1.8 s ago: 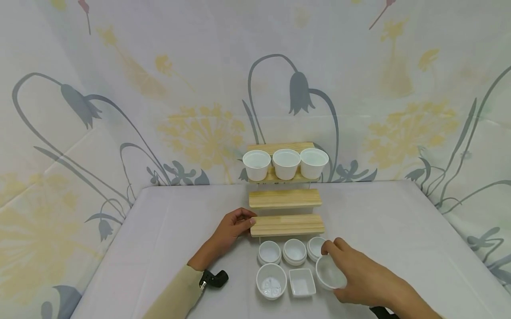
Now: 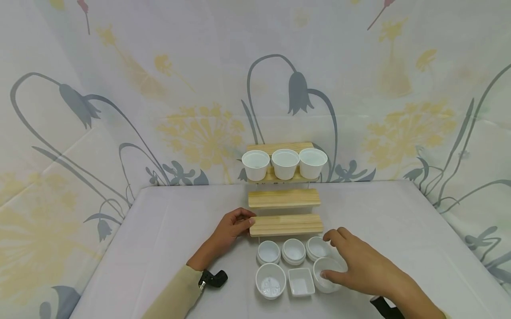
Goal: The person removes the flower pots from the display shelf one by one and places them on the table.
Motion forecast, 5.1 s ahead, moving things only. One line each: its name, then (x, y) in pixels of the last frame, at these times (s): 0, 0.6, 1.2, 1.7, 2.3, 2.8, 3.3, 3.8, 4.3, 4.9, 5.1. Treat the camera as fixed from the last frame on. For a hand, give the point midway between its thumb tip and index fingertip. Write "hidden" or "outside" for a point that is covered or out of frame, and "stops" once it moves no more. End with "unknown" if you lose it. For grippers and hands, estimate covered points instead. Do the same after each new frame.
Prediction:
white plastic flower pot: (312, 162) (312, 162) (312, 162) (312, 162) (312, 162) (312, 162) (313, 162) (312, 163) (316, 165) (328, 172) (334, 176)
right hand: (322, 256) (325, 228) (333, 202) (331, 187) (328, 173) (325, 165) (320, 162) (315, 165) (320, 165) (329, 172) (333, 175)

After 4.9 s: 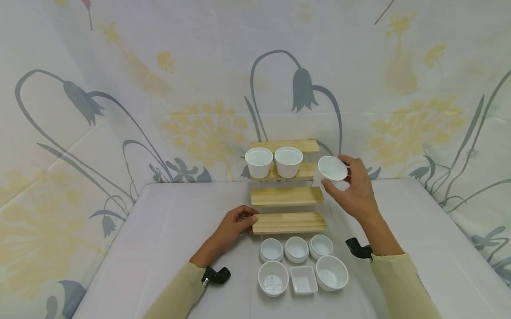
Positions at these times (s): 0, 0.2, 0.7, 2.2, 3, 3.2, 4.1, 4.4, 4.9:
white plastic flower pot: (332, 170) (338, 174) (341, 180) (347, 208) (350, 224) (352, 227) (355, 235) (351, 237) (350, 237)
right hand: (333, 170) (337, 173) (339, 180) (346, 206) (348, 222) (350, 225) (354, 232) (350, 233) (347, 234)

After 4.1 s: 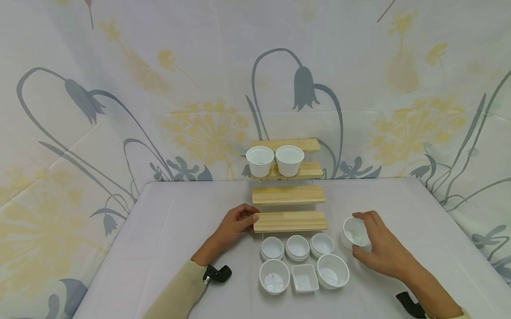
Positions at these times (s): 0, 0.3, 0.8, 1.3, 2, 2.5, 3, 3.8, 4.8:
right hand: (354, 230) (351, 231) (348, 232) (347, 231) (346, 215) (337, 208) (329, 200) (315, 186) (309, 173)

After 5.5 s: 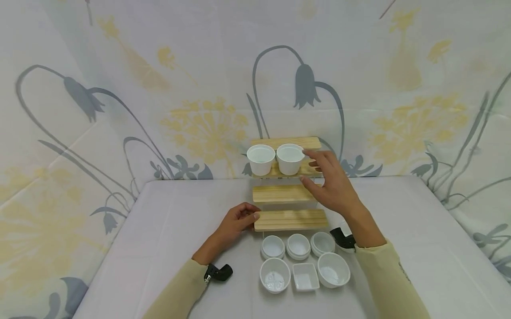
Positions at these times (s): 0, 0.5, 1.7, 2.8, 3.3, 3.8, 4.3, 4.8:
white plastic flower pot: (290, 158) (293, 157) (301, 166) (316, 177) (322, 182) (330, 186) (339, 192) (352, 198)
right hand: (304, 166) (304, 168) (308, 172) (322, 182) (329, 187) (337, 190) (345, 196) (359, 204)

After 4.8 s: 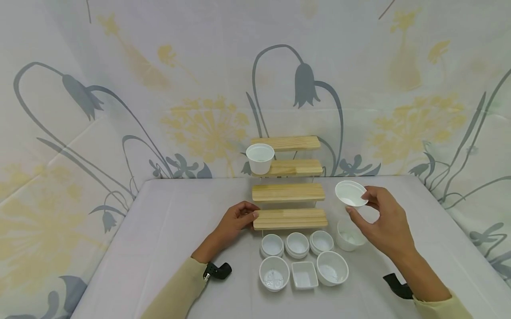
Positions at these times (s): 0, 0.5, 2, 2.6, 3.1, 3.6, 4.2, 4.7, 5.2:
white plastic flower pot: (350, 197) (359, 201) (386, 220) (382, 229) stops
right hand: (357, 202) (367, 208) (391, 229) (387, 240) (386, 241) (383, 226) (378, 216) (363, 211) (351, 207)

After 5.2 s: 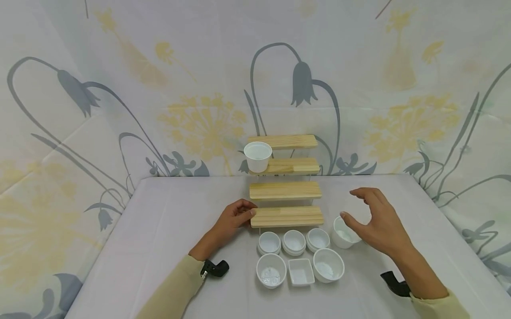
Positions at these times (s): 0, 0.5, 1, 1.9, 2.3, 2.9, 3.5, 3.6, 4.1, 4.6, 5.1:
right hand: (347, 205) (334, 198) (321, 190) (300, 182) (291, 179) (281, 169) (269, 158) (267, 156) (261, 155) stops

